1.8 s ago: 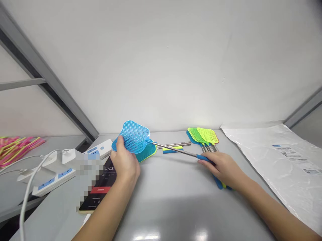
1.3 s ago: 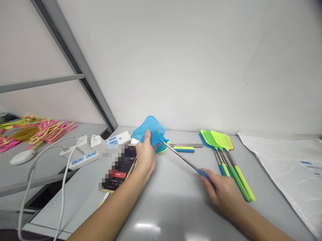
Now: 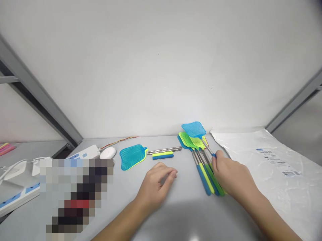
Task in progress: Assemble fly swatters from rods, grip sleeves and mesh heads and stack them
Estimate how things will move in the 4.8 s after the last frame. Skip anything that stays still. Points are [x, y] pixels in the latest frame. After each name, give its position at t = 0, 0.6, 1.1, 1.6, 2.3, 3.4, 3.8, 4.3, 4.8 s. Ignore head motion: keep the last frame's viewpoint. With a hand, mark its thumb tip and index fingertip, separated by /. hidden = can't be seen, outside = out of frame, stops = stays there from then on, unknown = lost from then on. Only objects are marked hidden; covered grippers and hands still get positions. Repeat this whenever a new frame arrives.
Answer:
blue fly swatter: [207, 147] [206, 154] [202, 158] [198, 166] stops
telescopic metal rod: [165, 149] [165, 149] [165, 149] [165, 149] [159, 146] [164, 207] [163, 205] stops
blue grip sleeve: [163, 157] [163, 157] [163, 157] [162, 163] [169, 171] [166, 160] stops
left hand: [173, 174]/[179, 176] [163, 163]/[166, 163] [160, 165]/[162, 156] [161, 170]/[164, 166] [164, 174]/[166, 175] [148, 158]/[139, 146] [148, 157]/[138, 145] [145, 158]/[140, 145] [143, 154]/[142, 146]
right hand: [214, 160]/[216, 165] [212, 164]/[216, 168] [204, 164]/[210, 163] [181, 160]/[183, 160] [163, 145]/[163, 146] [171, 201]/[165, 202] [169, 200]/[166, 200] stops

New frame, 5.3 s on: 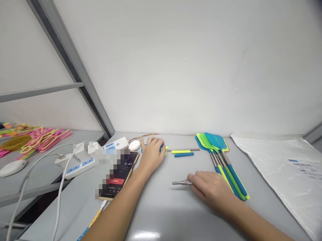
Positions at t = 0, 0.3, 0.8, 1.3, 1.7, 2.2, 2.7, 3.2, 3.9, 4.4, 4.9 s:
telescopic metal rod: [191, 183] [197, 175] [209, 166] [209, 166] [209, 165] [209, 164] [210, 166] [223, 178] [242, 165] [217, 161] [179, 153]
blue mesh swatter head: [159, 147] [150, 155] [176, 203] [174, 201] [168, 195] [165, 175] stops
blue grip sleeve: [184, 155] [184, 155] [184, 155] [184, 155] [184, 155] [185, 154] [186, 156] [187, 167] [196, 174] [198, 177] [193, 165]
left hand: [164, 146]/[165, 147] [175, 151]/[169, 161] [186, 159]/[188, 166] [188, 161]/[189, 168] [187, 165]/[183, 172] [179, 157]/[179, 156] [179, 157]/[179, 156] [189, 161]/[189, 161] [204, 181]/[202, 177] [203, 179]/[206, 178] [193, 163]/[194, 161]
right hand: [193, 181]/[191, 182] [197, 175]/[195, 176] [205, 164]/[200, 166] [203, 165]/[200, 167] [204, 163]/[201, 167] [204, 163]/[201, 167] [203, 166]/[200, 169] [216, 169]/[208, 165] [239, 164]/[231, 165] [207, 169]/[203, 165] [197, 171]/[195, 160]

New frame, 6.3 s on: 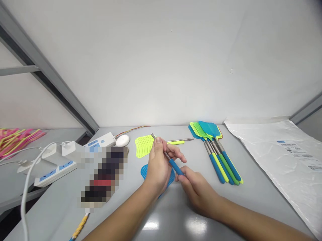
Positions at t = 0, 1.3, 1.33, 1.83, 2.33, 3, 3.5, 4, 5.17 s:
telescopic metal rod: [167, 155] [167, 148] [167, 148] [165, 150] [175, 149] [185, 148] [188, 149] [172, 145] [201, 159]
blue grip sleeve: [176, 167] [182, 153] [182, 153] [175, 162] [181, 159] [187, 164] [189, 164] [181, 157] [224, 159]
left hand: [159, 138]/[165, 150] [150, 138]/[158, 142] [150, 138]/[159, 142] [157, 138]/[165, 143] [176, 137]/[184, 141] [191, 134]/[196, 148] [195, 138]/[198, 152] [161, 126]/[169, 136] [183, 153]/[195, 169]
right hand: [179, 177]/[178, 184] [192, 157]/[197, 169] [193, 157]/[198, 169] [181, 171]/[186, 177] [183, 166]/[182, 166] [188, 159]/[184, 158] [186, 160]/[186, 164] [183, 166]/[190, 171] [215, 153]/[212, 164]

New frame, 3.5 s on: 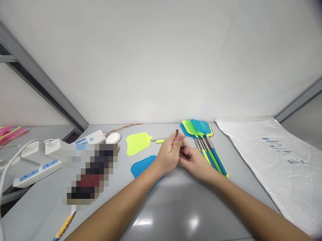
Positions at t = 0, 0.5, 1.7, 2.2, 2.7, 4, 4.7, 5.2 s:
telescopic metal rod: [178, 146] [162, 142] [189, 155] [205, 147] [197, 153] [195, 157] [194, 159] [202, 146]
blue mesh swatter head: [146, 171] [146, 171] [146, 171] [146, 171] [149, 188] [142, 200] [143, 200] [154, 162]
blue grip sleeve: [178, 161] [171, 154] [211, 155] [225, 146] [216, 149] [213, 151] [209, 150] [219, 141]
left hand: [184, 135]/[187, 149] [151, 124]/[159, 133] [172, 150]/[184, 165] [162, 147]/[159, 153] [165, 151]/[163, 160] [169, 154]/[167, 161] [173, 154]/[171, 162] [148, 133]/[152, 135]
right hand: [176, 157]/[176, 161] [173, 163]/[180, 168] [202, 150]/[200, 160] [208, 137]/[207, 150] [199, 143]/[202, 156] [195, 146]/[198, 159] [193, 147]/[197, 160] [206, 135]/[204, 146]

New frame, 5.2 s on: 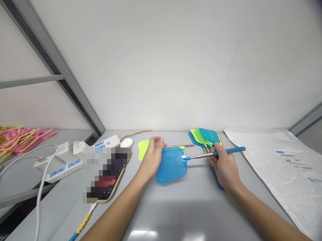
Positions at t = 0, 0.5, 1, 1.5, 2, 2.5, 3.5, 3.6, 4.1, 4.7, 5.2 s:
telescopic metal rod: [213, 154] [200, 148] [176, 163] [178, 164] [179, 164] [179, 165] [180, 162] [182, 162] [188, 169] [191, 181] [190, 178]
blue mesh swatter head: [171, 165] [162, 145] [150, 136] [153, 135] [153, 133] [152, 132] [158, 132] [160, 131] [169, 137] [179, 141] [174, 140]
blue grip sleeve: [230, 151] [218, 150] [185, 171] [186, 172] [186, 173] [191, 180] [189, 174] [190, 172] [201, 195] [199, 207] [200, 202]
left hand: [162, 140]/[164, 141] [162, 139]/[163, 140] [149, 133]/[153, 132] [162, 140]/[169, 144] [163, 140]/[170, 147] [159, 140]/[173, 143] [173, 148]/[181, 157] [175, 149]/[183, 158] [184, 155]/[193, 162] [187, 158]/[195, 164] [185, 158]/[190, 161]
right hand: [216, 143]/[215, 155] [212, 143]/[208, 151] [185, 169]/[181, 178] [183, 171]/[184, 183] [183, 170]/[185, 185] [187, 169]/[188, 186] [184, 169]/[186, 184] [183, 171]/[185, 183] [184, 167]/[183, 178] [184, 164]/[188, 187] [184, 163]/[188, 182]

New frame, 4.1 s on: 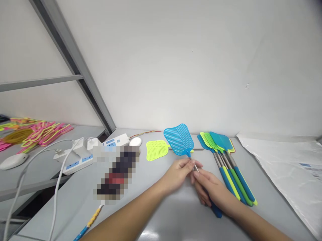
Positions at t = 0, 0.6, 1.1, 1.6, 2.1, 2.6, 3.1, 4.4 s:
telescopic metal rod: [199, 175] [201, 188] [201, 184] [201, 183] [203, 184] [188, 171] [192, 173] [186, 163]
blue mesh swatter head: [179, 139] [190, 144] [185, 143] [186, 142] [186, 144] [163, 130] [171, 128] [147, 118]
blue grip sleeve: [212, 204] [210, 218] [211, 212] [213, 212] [216, 213] [213, 217] [214, 216] [223, 210]
left hand: [195, 159]/[203, 168] [197, 163]/[205, 170] [195, 162]/[201, 166] [194, 160]/[202, 166] [197, 161]/[203, 167] [172, 143]/[178, 146] [189, 158]/[196, 170] [180, 149]/[185, 157]
right hand: [194, 172]/[193, 183] [195, 169]/[197, 194] [194, 167]/[198, 188] [194, 170]/[194, 186] [196, 167]/[196, 187] [190, 179]/[196, 201] [192, 176]/[198, 197] [193, 174]/[200, 189]

